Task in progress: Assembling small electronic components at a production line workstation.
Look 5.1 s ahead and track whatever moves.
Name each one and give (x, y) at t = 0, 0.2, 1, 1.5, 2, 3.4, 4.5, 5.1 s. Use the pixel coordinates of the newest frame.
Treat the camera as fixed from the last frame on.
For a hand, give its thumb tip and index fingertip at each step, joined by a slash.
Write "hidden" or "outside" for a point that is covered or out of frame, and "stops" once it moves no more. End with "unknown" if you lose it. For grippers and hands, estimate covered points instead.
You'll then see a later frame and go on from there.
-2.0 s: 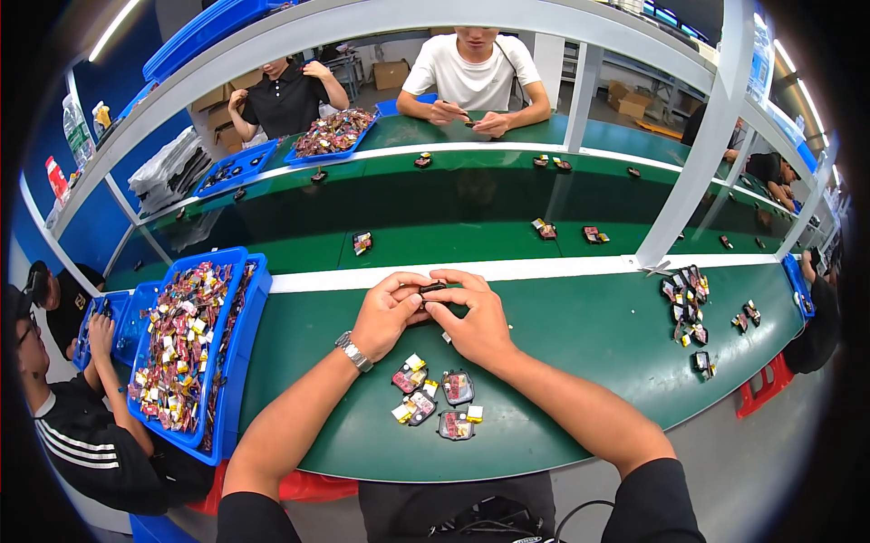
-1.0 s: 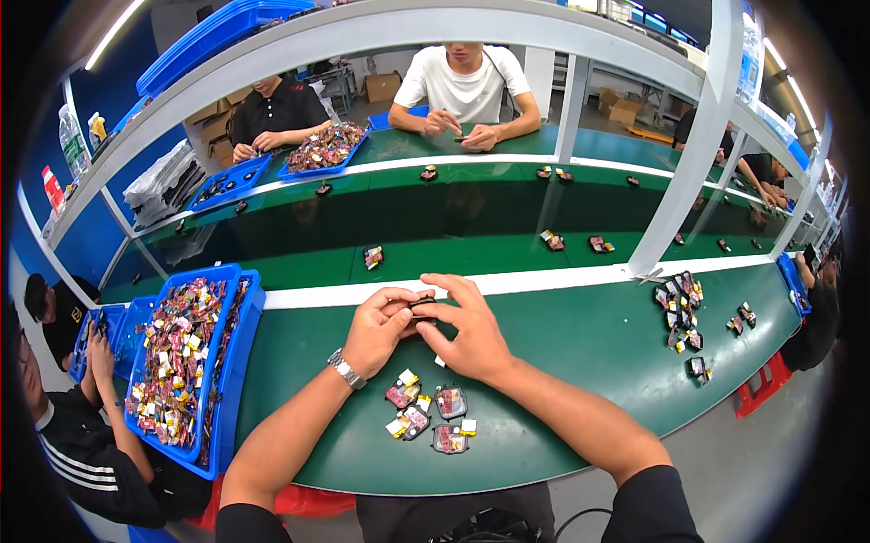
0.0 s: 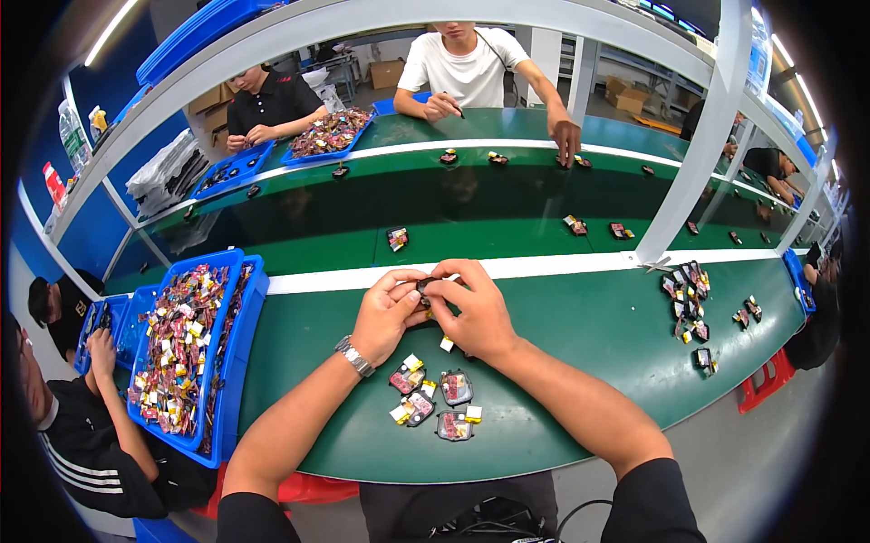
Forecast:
small black electronic module with battery: (426, 289) (416, 292) (440, 285) (496, 210) (584, 224) stops
small black electronic module with battery: (575, 225) (575, 225) (575, 225) (575, 225) (598, 223) (412, 310) (422, 312) (430, 312)
left hand: (416, 294)/(422, 277) (415, 294)/(421, 278) (414, 296)/(419, 282) (414, 286)/(416, 258) (423, 295)/(433, 275) (430, 302)/(435, 291) (436, 308)/(444, 292) (434, 314)/(441, 291)
right hand: (437, 297)/(432, 286) (435, 300)/(432, 289) (428, 304)/(429, 290) (499, 220)/(498, 214) (594, 231)/(613, 219) (452, 312)/(445, 294) (454, 317)/(450, 309) (449, 322)/(450, 317)

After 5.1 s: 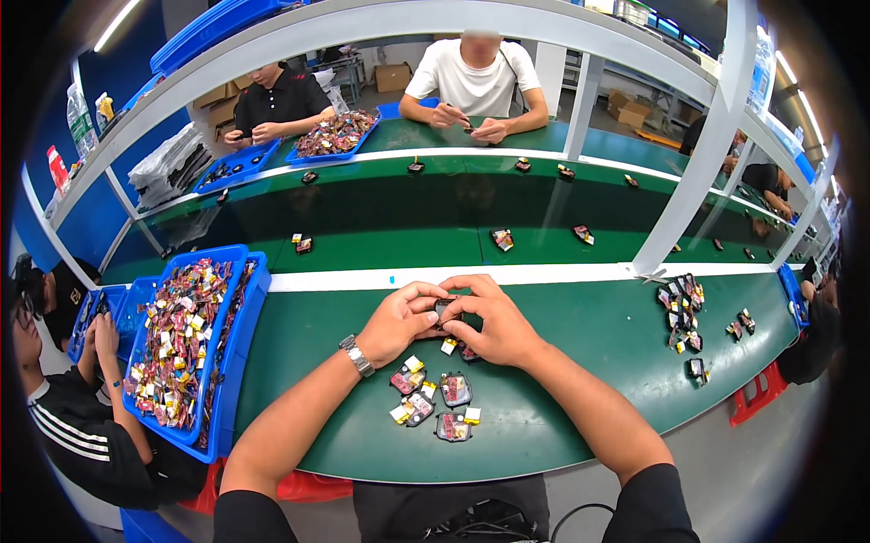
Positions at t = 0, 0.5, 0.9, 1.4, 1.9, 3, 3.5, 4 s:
left hand: (437, 317)/(445, 295) (434, 313)/(443, 293) (433, 309)/(442, 294) (428, 308)/(437, 291) (426, 308)/(433, 291) (428, 302)/(441, 286) (431, 301)/(444, 288) (436, 304)/(446, 290)
right hand: (452, 325)/(453, 320) (448, 320)/(445, 311) (449, 320)/(442, 309) (448, 319)/(442, 307) (443, 323)/(435, 308) (446, 321)/(438, 307) (454, 313)/(449, 303) (450, 312)/(450, 303)

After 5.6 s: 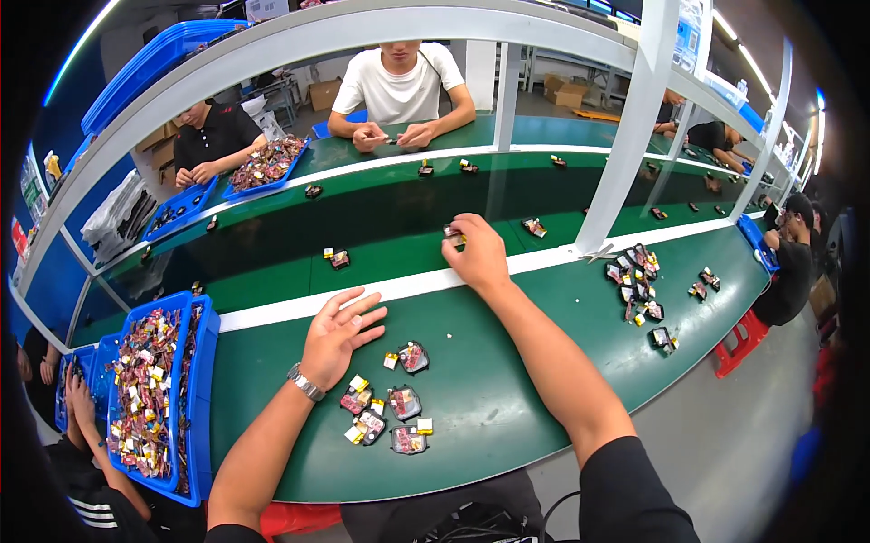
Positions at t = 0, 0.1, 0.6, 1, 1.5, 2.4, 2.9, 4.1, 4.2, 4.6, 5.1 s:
small black electronic module with battery: (454, 236) (457, 236) (520, 244) stops
small black electronic module with battery: (534, 228) (534, 228) (533, 223) (465, 233) (371, 346) (372, 332) stops
left hand: (360, 320)/(362, 292) (363, 322)/(369, 299) (364, 327)/(373, 310) (347, 313)/(359, 305) (347, 319)/(366, 317) (370, 327)/(375, 311) (375, 329)/(377, 308) (368, 333)/(374, 313) (369, 332)/(375, 313) (368, 331)/(369, 313) (361, 333)/(364, 316)
right hand: (443, 247)/(447, 238) (459, 246)/(461, 237) (530, 232)/(546, 217) (456, 243)/(467, 215) (378, 355)/(353, 310) (395, 347)/(385, 332) (395, 330)/(386, 323) (387, 338)/(381, 331) stops

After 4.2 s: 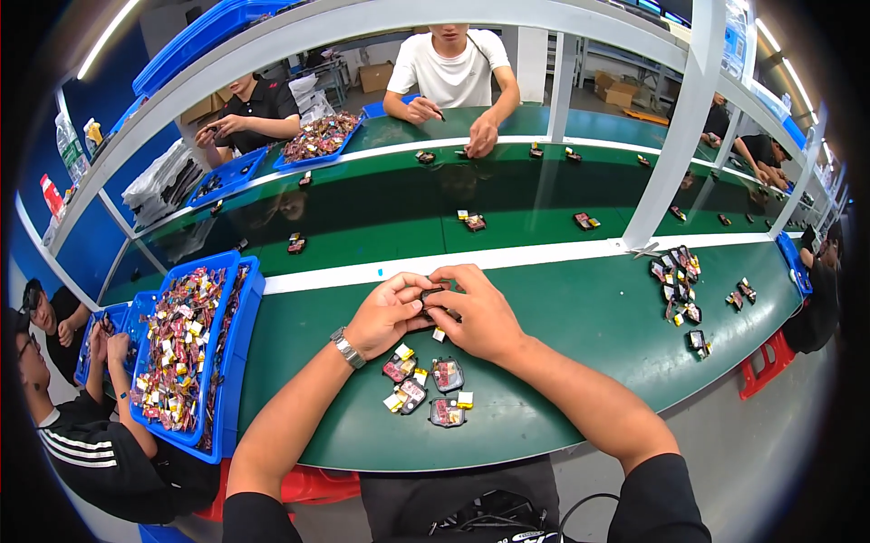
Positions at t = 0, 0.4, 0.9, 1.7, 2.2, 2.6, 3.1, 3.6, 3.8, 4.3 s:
small black electronic module with battery: (432, 299) (429, 299) (428, 299) (428, 298) (428, 298) (427, 299) (403, 275) (490, 223) stops
small black electronic module with battery: (473, 221) (473, 221) (473, 221) (473, 221) (473, 221) (473, 221) (473, 221) (473, 221) (522, 215) (406, 269)
left hand: (420, 303)/(428, 285) (420, 302)/(423, 284) (413, 303)/(418, 286) (420, 296)/(427, 279) (421, 297)/(429, 284) (422, 299)/(428, 284) (396, 277)/(394, 256) (402, 283)/(408, 274) (409, 283)/(415, 274) (398, 270)/(414, 273)
right hand: (437, 310)/(435, 301) (432, 312)/(426, 300) (435, 311)/(431, 301) (439, 299)/(436, 292) (438, 304)/(433, 295) (442, 304)/(434, 295) (407, 291)/(404, 271) (478, 222)/(485, 201) (539, 219)/(561, 202) (478, 268)/(484, 229)

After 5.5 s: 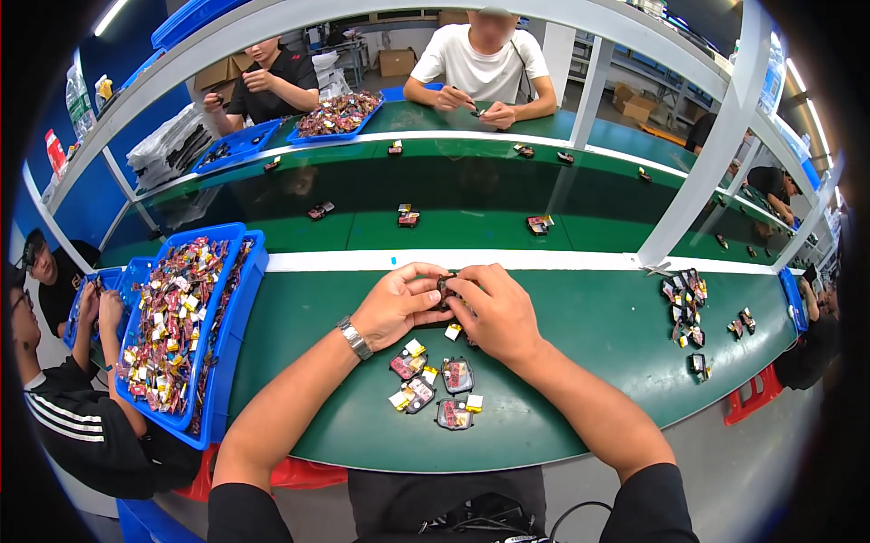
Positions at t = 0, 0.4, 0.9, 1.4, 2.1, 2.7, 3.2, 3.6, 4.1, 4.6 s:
small black electronic module with battery: (444, 291) (453, 294) (462, 295) (478, 294) (488, 285) (487, 283) (467, 279) (460, 282) (453, 286) (453, 288)

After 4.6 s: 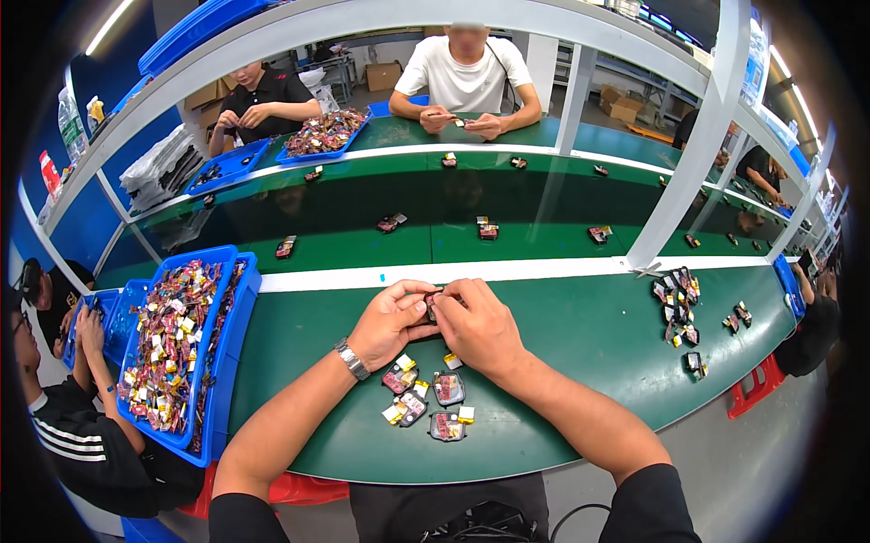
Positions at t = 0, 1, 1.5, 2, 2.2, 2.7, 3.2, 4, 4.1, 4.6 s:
small black electronic module with battery: (432, 305) (537, 231) (542, 233) (551, 237) stops
small black electronic module with battery: (488, 229) (488, 229) (513, 228) (405, 333) (407, 322) (425, 324) (426, 312) (441, 311) (442, 311) (448, 307)
left hand: (424, 302)/(431, 290) (416, 293)/(422, 276) (426, 299)/(434, 289) (420, 298)/(440, 308) (423, 301)/(441, 294) (426, 321)/(445, 304) (422, 318)/(436, 297) (425, 314)/(433, 294) (423, 310)/(431, 293) (420, 305)/(429, 291)
right hand: (442, 310)/(442, 303) (522, 235)/(527, 227) (509, 235)/(527, 227) (445, 342)/(426, 304) (449, 331)/(434, 301) (448, 332)/(446, 326) (448, 333)/(444, 322) (441, 322)/(441, 316) (439, 319)/(438, 313) (435, 317)/(432, 306)

